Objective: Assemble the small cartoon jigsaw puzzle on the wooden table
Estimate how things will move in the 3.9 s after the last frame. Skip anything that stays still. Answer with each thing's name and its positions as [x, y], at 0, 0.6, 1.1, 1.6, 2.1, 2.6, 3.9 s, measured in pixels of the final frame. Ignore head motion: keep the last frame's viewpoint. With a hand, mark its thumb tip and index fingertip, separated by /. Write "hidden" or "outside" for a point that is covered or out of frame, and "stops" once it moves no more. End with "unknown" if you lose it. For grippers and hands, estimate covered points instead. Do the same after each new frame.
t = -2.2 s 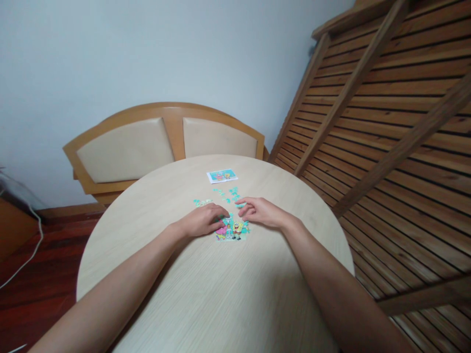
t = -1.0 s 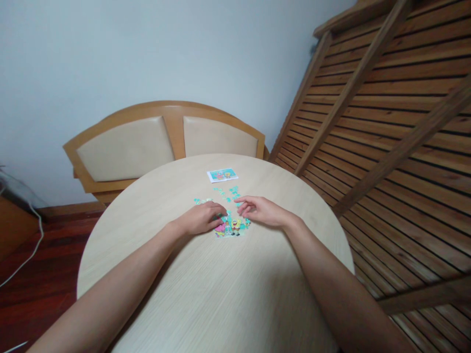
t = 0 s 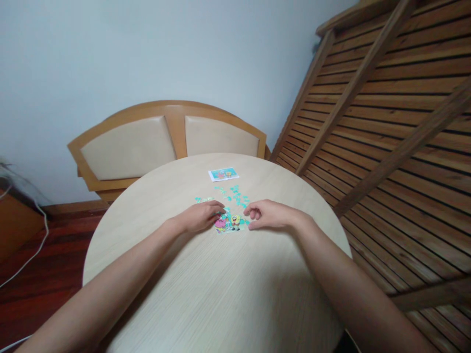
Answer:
left hand: [219, 217]/[226, 216] [210, 219]/[214, 211] [215, 219]/[219, 217] [223, 217]/[223, 221] [217, 225]/[219, 230] [216, 226]/[218, 230] [213, 228]/[212, 228]
right hand: [249, 228]/[244, 218] [251, 226]/[247, 222] [245, 217]/[242, 211] [224, 222]/[223, 215] [224, 235]/[218, 226] [224, 235]/[219, 231] [224, 235]/[219, 233]

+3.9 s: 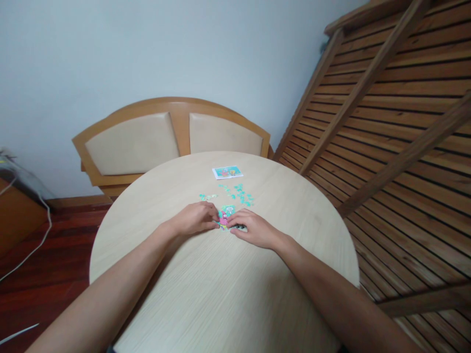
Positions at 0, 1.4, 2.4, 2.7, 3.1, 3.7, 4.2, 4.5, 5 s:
left hand: [219, 224]/[218, 225] [203, 199]/[207, 199] [213, 207]/[219, 207] [215, 209]/[219, 209] [215, 210]/[218, 210] [216, 211]/[217, 209] [216, 212]/[217, 210] [217, 213]/[217, 212] [220, 211]/[219, 213]
right hand: [231, 231]/[226, 229] [232, 231]/[228, 230] [243, 220]/[239, 220] [243, 220]/[239, 221] [251, 213]/[243, 212] [252, 214]/[245, 213] [250, 215]/[244, 215] [245, 219]/[238, 218] [239, 229]/[229, 221]

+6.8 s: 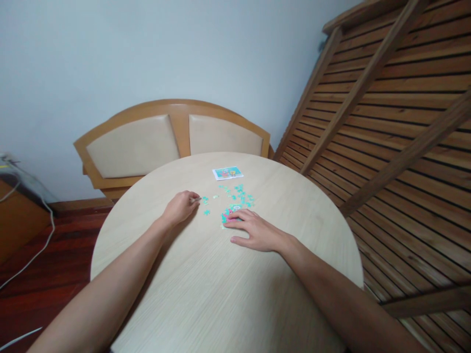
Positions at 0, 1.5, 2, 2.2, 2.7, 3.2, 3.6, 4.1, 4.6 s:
partly assembled cartoon jigsaw puzzle: [232, 217] [232, 217] [232, 217] [232, 217] [232, 217] [232, 217] [232, 217] [239, 224] [236, 222]
turquoise puzzle piece: [202, 199] [235, 211] [253, 208] [251, 212] [250, 213] [249, 215] hidden hidden hidden
left hand: [199, 202]/[199, 199] [236, 219]/[234, 218] [241, 246]/[249, 234] [240, 248]/[248, 234] [238, 248]/[248, 234] [239, 250]/[249, 234] [239, 251]/[249, 235] [228, 222]/[232, 220] [213, 203]/[217, 200]
right hand: [233, 241]/[224, 227] [238, 218]/[235, 212] [255, 210]/[252, 209] [254, 212]/[250, 213] [253, 214]/[249, 215] [251, 216]/[249, 217] [254, 210]/[249, 203] [257, 208]/[254, 203] [254, 211]/[250, 206]

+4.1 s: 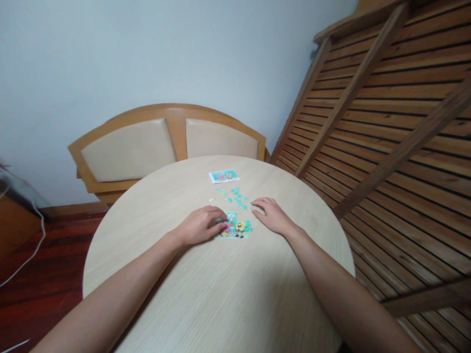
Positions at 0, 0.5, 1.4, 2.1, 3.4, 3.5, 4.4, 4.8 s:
pale puzzle piece: [211, 200] [212, 201] [211, 206] [207, 209] [217, 230] stops
left hand: [224, 225]/[229, 223] [210, 206]/[214, 203] [209, 208]/[212, 209] [207, 208]/[207, 210] [215, 227]/[216, 231] [215, 227]/[217, 231] [217, 231]/[216, 228] [217, 231]/[216, 231]
right hand: [253, 210]/[250, 205] [250, 213]/[246, 208] [239, 211]/[233, 206] [242, 211]/[237, 206] [237, 228]/[232, 216] stops

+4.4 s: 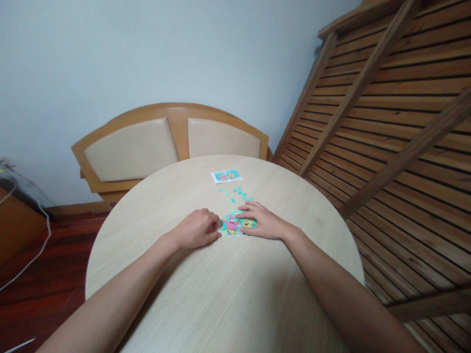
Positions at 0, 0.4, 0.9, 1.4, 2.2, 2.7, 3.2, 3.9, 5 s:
turquoise puzzle piece: [206, 217] [206, 217] [206, 217] [206, 217] [210, 210] [210, 210] [211, 211] [217, 223] [220, 225]
left hand: [220, 234]/[219, 230] [220, 234]/[219, 233] [219, 228]/[220, 227] [201, 213]/[203, 212] [209, 211]/[211, 210] [209, 212]/[210, 211] [208, 212]/[210, 210] [217, 223]/[220, 224] [221, 228]/[218, 230]
right hand: [241, 231]/[235, 218] [241, 231]/[235, 218] [241, 230]/[236, 216] [253, 210]/[248, 205] [234, 192]/[232, 192] [237, 200]/[237, 204] [223, 218]/[214, 213] [227, 237]/[223, 219] [226, 236]/[223, 219]

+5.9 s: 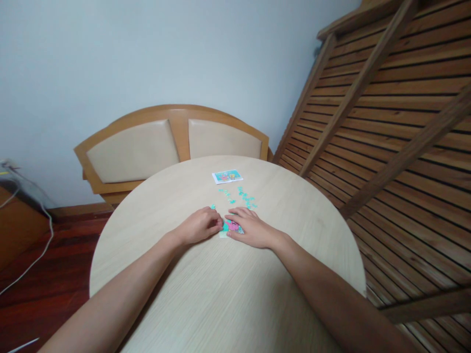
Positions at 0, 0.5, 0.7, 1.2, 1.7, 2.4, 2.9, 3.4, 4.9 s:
pale green puzzle piece: hidden hidden hidden [262, 207] [255, 209] [254, 207] [253, 220] [253, 223] [250, 220]
left hand: [222, 227]/[221, 229] [208, 210]/[210, 206] [211, 211]/[212, 210] [209, 209]/[210, 208] [207, 208]/[207, 208] [231, 241]/[239, 228] [226, 233]/[231, 224] stops
right hand: [227, 234]/[224, 218] [245, 213]/[241, 204] [256, 210]/[251, 206] [265, 208]/[259, 205] [255, 211]/[253, 209] [254, 212]/[251, 209] [254, 222]/[254, 222] [252, 221]/[252, 221] [252, 216]/[253, 218]

